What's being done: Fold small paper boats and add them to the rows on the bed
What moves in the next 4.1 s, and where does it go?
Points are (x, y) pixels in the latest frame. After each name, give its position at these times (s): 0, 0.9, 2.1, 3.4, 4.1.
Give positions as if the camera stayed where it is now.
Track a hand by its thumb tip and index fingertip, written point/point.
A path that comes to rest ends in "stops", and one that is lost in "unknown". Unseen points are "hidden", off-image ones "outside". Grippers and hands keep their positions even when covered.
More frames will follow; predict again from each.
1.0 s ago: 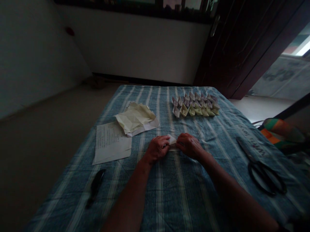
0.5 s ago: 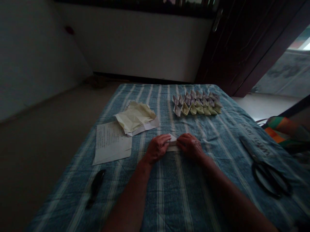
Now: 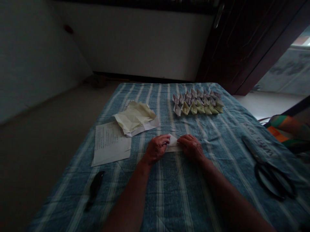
left hand: (166, 144)/(171, 145) (159, 146)/(166, 146) (177, 161)/(176, 149) (169, 155)/(164, 149) (171, 148)/(173, 149)

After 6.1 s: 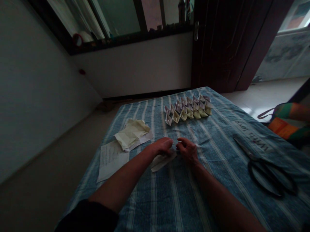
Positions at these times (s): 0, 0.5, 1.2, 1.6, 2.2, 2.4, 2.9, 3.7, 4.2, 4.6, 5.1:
small folded white paper: (163, 160) (165, 149) (167, 146) (164, 153) (167, 154) (166, 153) (166, 151) (166, 153) (164, 151) stops
left hand: (169, 155)/(170, 152) (166, 142)/(165, 141) (162, 149)/(160, 149) (153, 155)/(157, 155) (161, 163)/(164, 161) (162, 161)/(164, 162) (159, 157)/(162, 158) (154, 159)/(160, 158) (155, 160)/(160, 160) (154, 163)/(159, 160) (147, 165)/(153, 162)
right hand: (179, 143)/(176, 140) (175, 143)/(175, 140) (179, 145)/(175, 145) (177, 148)/(174, 151) (178, 155)/(174, 155) (177, 158)/(171, 155) (174, 154)/(174, 156) (180, 149)/(175, 148) (165, 161)/(163, 164) (163, 163)/(164, 164) (163, 163)/(164, 165)

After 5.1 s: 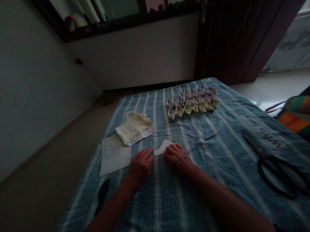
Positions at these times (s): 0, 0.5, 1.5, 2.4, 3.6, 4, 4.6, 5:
small folded white paper: (164, 147) (165, 145) (167, 145) (172, 145) (160, 151) (154, 167) (149, 171) (149, 173)
left hand: (149, 160)/(155, 156) (163, 162)/(166, 155) (165, 151)/(163, 155) (167, 150)/(169, 151) (153, 149)/(157, 156) (147, 163)/(153, 169) (145, 171)/(151, 173) (145, 173)/(151, 174)
right hand: (166, 158)/(167, 159) (166, 157)/(168, 159) (172, 148)/(175, 149) (184, 143)/(181, 144) (165, 150)/(164, 144) (159, 161)/(159, 154) (149, 175)/(151, 167) (145, 182)/(151, 166)

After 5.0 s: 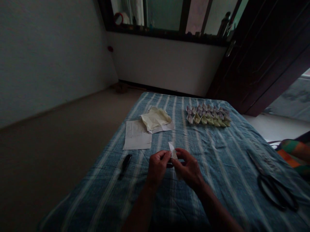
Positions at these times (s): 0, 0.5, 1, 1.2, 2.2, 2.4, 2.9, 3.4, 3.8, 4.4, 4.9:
small folded white paper: (173, 154) (174, 155) (172, 157) (172, 159) (172, 158) (174, 157) (175, 158) (179, 161) (178, 161) (180, 166) (183, 166)
left hand: (173, 152)/(174, 155) (172, 153)/(174, 154) (170, 156)/(173, 154) (168, 157)/(171, 153) (170, 155)/(174, 157) (170, 156)/(174, 156) (174, 158)/(176, 155) (176, 159)/(178, 157) (176, 158)/(177, 159) (176, 158)/(178, 157) (185, 170)/(186, 166)
right hand: (171, 158)/(173, 151) (173, 159)/(173, 153) (173, 161)/(174, 153) (173, 162)/(174, 153) (174, 165)/(170, 156) (177, 161)/(171, 157) (178, 159)/(173, 163) (179, 158)/(179, 158) (180, 159)/(175, 160) (183, 159)/(182, 162) (185, 165)/(184, 168)

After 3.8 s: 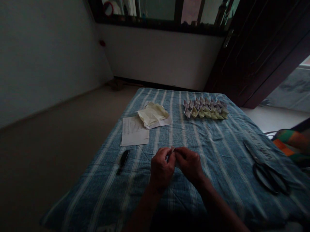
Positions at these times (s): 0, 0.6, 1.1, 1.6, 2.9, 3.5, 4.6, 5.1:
small folded white paper: (174, 155) (176, 159) (179, 159) (179, 161) (179, 163) (180, 163) (180, 152) (181, 138)
left hand: (173, 152)/(174, 152) (172, 152)/(174, 150) (181, 163)/(182, 159) (180, 163)/(182, 163) (180, 164)/(181, 163) (181, 162)/(182, 163) (184, 144)/(185, 143) (183, 132)/(186, 133)
right hand: (176, 152)/(172, 154) (180, 152)/(178, 155) (181, 158)/(181, 161) (183, 158)/(182, 161) (183, 157)/(183, 161) (184, 157)/(182, 159) (187, 140)/(186, 143) (187, 129)/(185, 132)

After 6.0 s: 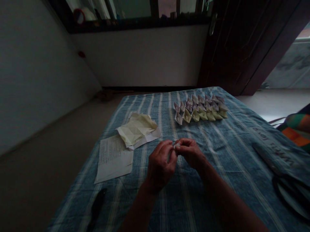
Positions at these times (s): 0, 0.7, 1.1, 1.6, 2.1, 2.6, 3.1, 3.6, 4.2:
left hand: (173, 150)/(177, 151) (172, 150)/(175, 151) (173, 150)/(176, 151) (173, 151)/(177, 152) (174, 151)/(177, 152) (175, 152)/(178, 152) (175, 153)/(179, 154) (175, 154)/(178, 157) (176, 156)/(179, 157)
right hand: (175, 148)/(177, 149) (174, 149)/(177, 150) (174, 150)/(177, 152) (176, 151)/(178, 152) (176, 152)/(178, 153) (177, 152)/(180, 154) (178, 152)/(180, 154) stops

